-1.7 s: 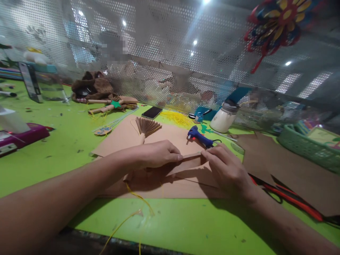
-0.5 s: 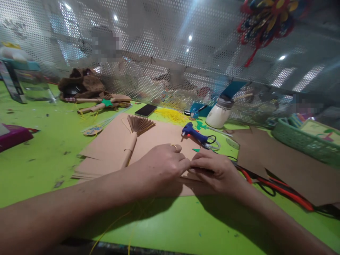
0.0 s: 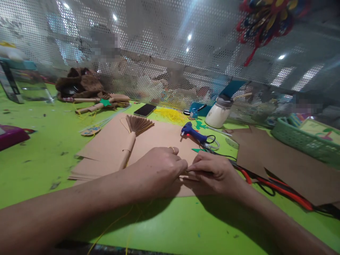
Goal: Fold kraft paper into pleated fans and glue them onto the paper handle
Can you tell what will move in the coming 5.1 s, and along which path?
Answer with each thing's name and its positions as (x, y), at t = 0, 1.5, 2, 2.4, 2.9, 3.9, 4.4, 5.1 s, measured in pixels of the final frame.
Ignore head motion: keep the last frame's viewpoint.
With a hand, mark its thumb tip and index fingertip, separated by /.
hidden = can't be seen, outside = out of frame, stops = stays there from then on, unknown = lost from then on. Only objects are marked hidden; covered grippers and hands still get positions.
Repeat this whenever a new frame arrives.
pleated kraft paper strip: (185, 175) (182, 165) (182, 164) (181, 164) (184, 161) (182, 155) (180, 159) (182, 163)
left hand: (179, 173)/(175, 177) (169, 164)/(167, 166) (167, 162)/(162, 164) (165, 166)/(163, 167) (177, 159)/(169, 170) (165, 152)/(159, 156) (170, 156)/(172, 159) (176, 165)/(173, 168)
right hand: (192, 172)/(186, 176) (210, 164)/(211, 166) (208, 164)/(210, 165) (211, 162)/(214, 164) (216, 159)/(218, 162) (213, 159)/(216, 159) (205, 161)/(209, 162) (191, 166)/(189, 171)

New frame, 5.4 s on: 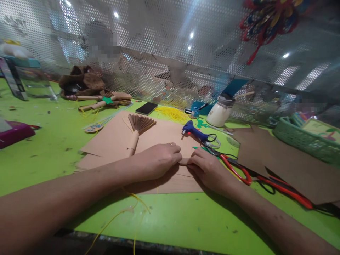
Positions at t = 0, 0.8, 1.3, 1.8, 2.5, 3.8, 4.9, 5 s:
pleated kraft paper strip: (183, 161) (181, 161) (180, 161) (181, 162) (180, 161) (179, 162) (174, 160) (176, 159)
left hand: (179, 163)/(176, 167) (174, 160)/(172, 162) (174, 160)/(172, 162) (176, 162)/(184, 164) (180, 163)/(180, 166) (178, 163)/(179, 167) (168, 157)/(164, 162) (170, 156)/(168, 160)
right hand: (190, 165)/(188, 169) (194, 163)/(193, 167) (196, 162)/(195, 166) (195, 164)/(186, 165) (193, 167)/(183, 164) (216, 170)/(207, 166) (185, 166)/(187, 171) (187, 163)/(188, 168)

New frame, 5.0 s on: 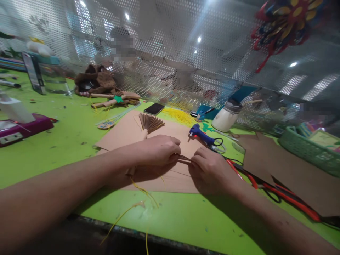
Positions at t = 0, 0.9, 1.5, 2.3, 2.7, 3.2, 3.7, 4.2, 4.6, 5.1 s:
pleated kraft paper strip: (183, 159) (187, 163) (185, 160) (189, 169) (187, 168) (188, 167) (187, 167) (185, 166) stops
left hand: (178, 156)/(175, 160) (182, 168)/(176, 169) (172, 160)/(172, 164) (188, 166)/(184, 171) (186, 164)/(183, 169) (189, 166)/(185, 169) (184, 166)/(180, 169) (181, 163)/(177, 165) (178, 162)/(174, 163) (172, 160)/(168, 162)
right hand: (194, 164)/(195, 169) (200, 164)/(199, 170) (208, 165)/(209, 170) (195, 168)/(195, 173) (193, 167)/(190, 172) (191, 170)/(193, 175) (198, 171)/(198, 175) (205, 173)/(205, 177) (212, 176)/(211, 179) (214, 179)/(214, 184)

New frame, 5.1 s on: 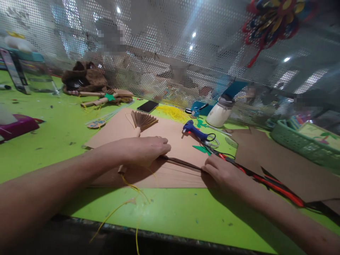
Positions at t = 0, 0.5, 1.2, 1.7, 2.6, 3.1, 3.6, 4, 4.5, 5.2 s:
pleated kraft paper strip: (178, 162) (178, 166) (163, 159) (182, 154) (187, 159) (188, 159) (184, 158) (178, 158) (179, 155) (185, 148)
left hand: (164, 158)/(161, 159) (159, 150)/(160, 150) (182, 150)/(178, 164) (187, 156)/(180, 166) (175, 168)/(176, 166) (180, 169)/(178, 167) (182, 160)/(179, 169) (177, 160)/(172, 169) (176, 159)/(168, 164) (176, 154)/(168, 160)
right hand: (206, 174)/(206, 178) (209, 173)/(207, 179) (201, 153)/(191, 150) (196, 152)/(191, 144) (200, 161)/(200, 165) (197, 164)/(193, 158) (200, 160)/(195, 165) (203, 157)/(203, 165) (207, 155)/(208, 163) (218, 136)/(220, 146)

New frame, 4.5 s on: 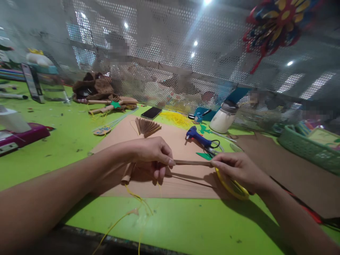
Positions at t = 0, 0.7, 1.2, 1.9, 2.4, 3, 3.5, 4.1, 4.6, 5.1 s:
pleated kraft paper strip: (183, 163) (189, 156) (186, 167) (187, 157) (190, 161) (175, 137) (176, 125) (162, 113) (163, 117) (175, 137)
scissors with yellow and red handles: (223, 174) (223, 174) (223, 174) (223, 174) (223, 174) (220, 164) (224, 164) (256, 177) (248, 158) (222, 157)
green paper scrap: (205, 156) (205, 156) (205, 156) (205, 156) (205, 156) (205, 156) (205, 156) (212, 136) (218, 147) (199, 127)
left hand: (180, 167)/(172, 173) (180, 162)/(172, 168) (189, 167)/(187, 174) (182, 160)/(177, 165) (189, 170)/(185, 173) (179, 138)/(175, 138) (178, 125)/(174, 124) (165, 113)/(162, 113) (165, 116)/(163, 118) (176, 133)/(174, 133)
right hand: (212, 163)/(214, 172) (223, 143)/(225, 154) (212, 148)/(213, 157) (214, 147)/(209, 152) (209, 142)/(204, 146) (235, 181)/(223, 167) (232, 178)/(222, 158) (249, 192)/(234, 171) (252, 169)/(238, 155) (217, 166)/(212, 150)

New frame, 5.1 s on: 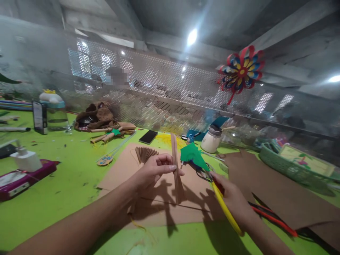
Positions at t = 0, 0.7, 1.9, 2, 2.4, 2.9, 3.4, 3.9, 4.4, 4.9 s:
pleated kraft paper strip: (176, 169) (167, 153) (160, 144) (160, 144) (160, 144) (160, 144) (163, 147) (164, 148) (165, 150) (167, 152)
scissors with yellow and red handles: (214, 181) (205, 176) (192, 183) (192, 183) (194, 185) stops
green paper scrap: (193, 156) (178, 178) stops
left hand: (177, 166)/(175, 166) (168, 152)/(167, 150) (163, 145)/(163, 143) (162, 145)/(162, 143) (162, 145)/(162, 144) (162, 146)/(163, 143) (166, 149)/(165, 149) (167, 150)/(166, 149) (169, 152)/(166, 148) (170, 154)/(167, 149)
right hand: (211, 190)/(205, 174) (204, 184)/(198, 167) (187, 191)/(188, 176) (187, 191)/(188, 176) (189, 191)/(190, 176) (188, 193)/(189, 178) (187, 191)/(189, 176) (186, 194)/(187, 179) stops

